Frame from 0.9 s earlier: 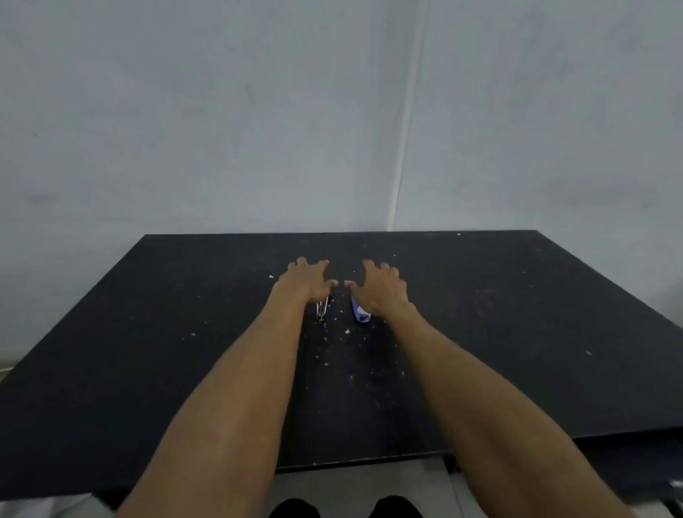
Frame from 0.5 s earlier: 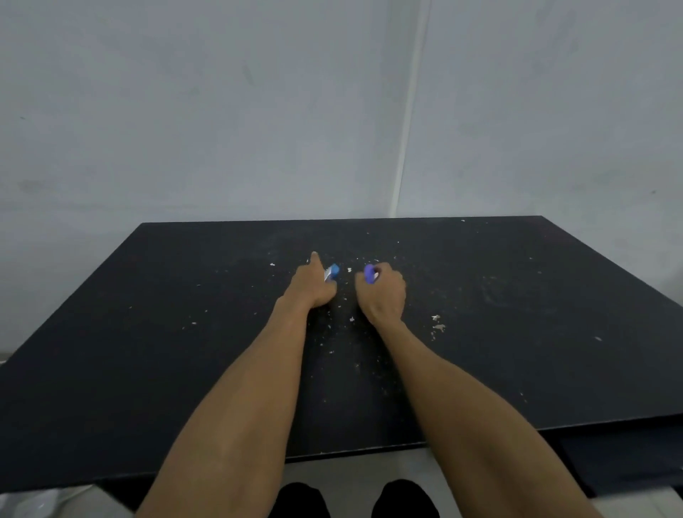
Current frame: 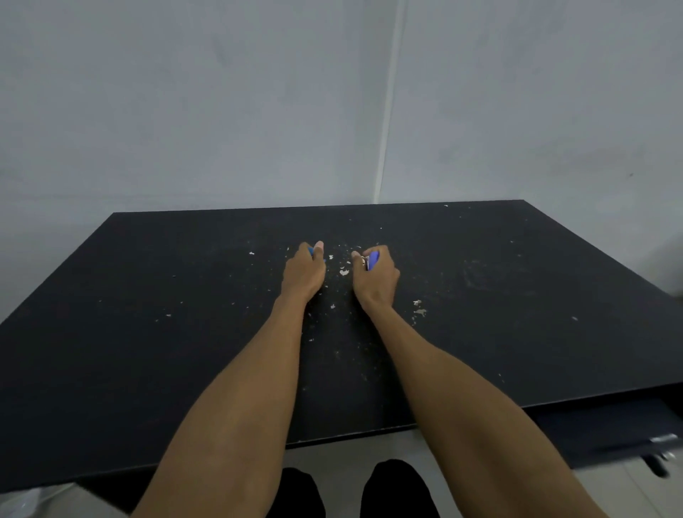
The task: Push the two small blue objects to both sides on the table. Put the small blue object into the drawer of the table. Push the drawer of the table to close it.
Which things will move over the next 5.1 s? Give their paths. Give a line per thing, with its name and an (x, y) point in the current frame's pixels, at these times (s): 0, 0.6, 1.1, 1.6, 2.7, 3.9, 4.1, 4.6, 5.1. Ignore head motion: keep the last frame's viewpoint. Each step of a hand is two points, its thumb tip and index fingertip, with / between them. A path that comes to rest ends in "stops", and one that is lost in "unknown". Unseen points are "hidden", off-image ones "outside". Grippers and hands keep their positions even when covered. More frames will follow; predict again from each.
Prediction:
small light-blue stapler: (313, 252) (402, 254) (541, 281) (559, 296) (586, 318) hidden hidden (584, 437) (584, 437)
small dark-blue stapler: (371, 261) (457, 275) outside outside hidden (655, 420) stops
black desk drawer: (605, 430) (605, 430) (605, 430) (605, 430) (605, 430) (605, 430) (605, 430) (654, 451) (637, 441)
left hand: (319, 242)/(317, 260) (412, 247)/(402, 263) (554, 277)/(533, 286) (575, 292)/(548, 294) (594, 316)/(582, 319) (616, 422)/(629, 418) (622, 423)/(639, 421) (561, 339)/(544, 304) (560, 348)/(543, 313)
right hand: (358, 252)/(365, 259) (445, 266)/(452, 275) outside (671, 407)/outside (636, 408)/(661, 410) outside outside outside outside

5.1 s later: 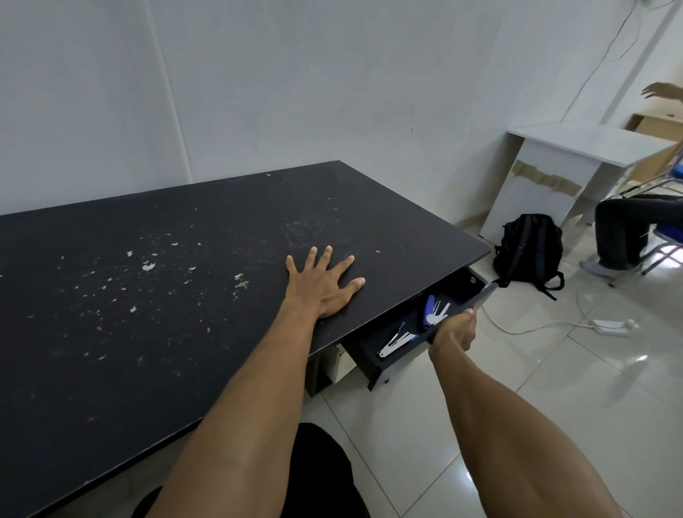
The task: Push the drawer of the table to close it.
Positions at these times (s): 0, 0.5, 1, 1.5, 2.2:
black desk drawer: (417, 331) (403, 316) (404, 308) stops
right hand: (471, 314)/(469, 308) (434, 304)/(444, 287) (418, 287)/(409, 280) (426, 278)/(414, 271) (445, 274)/(421, 265)

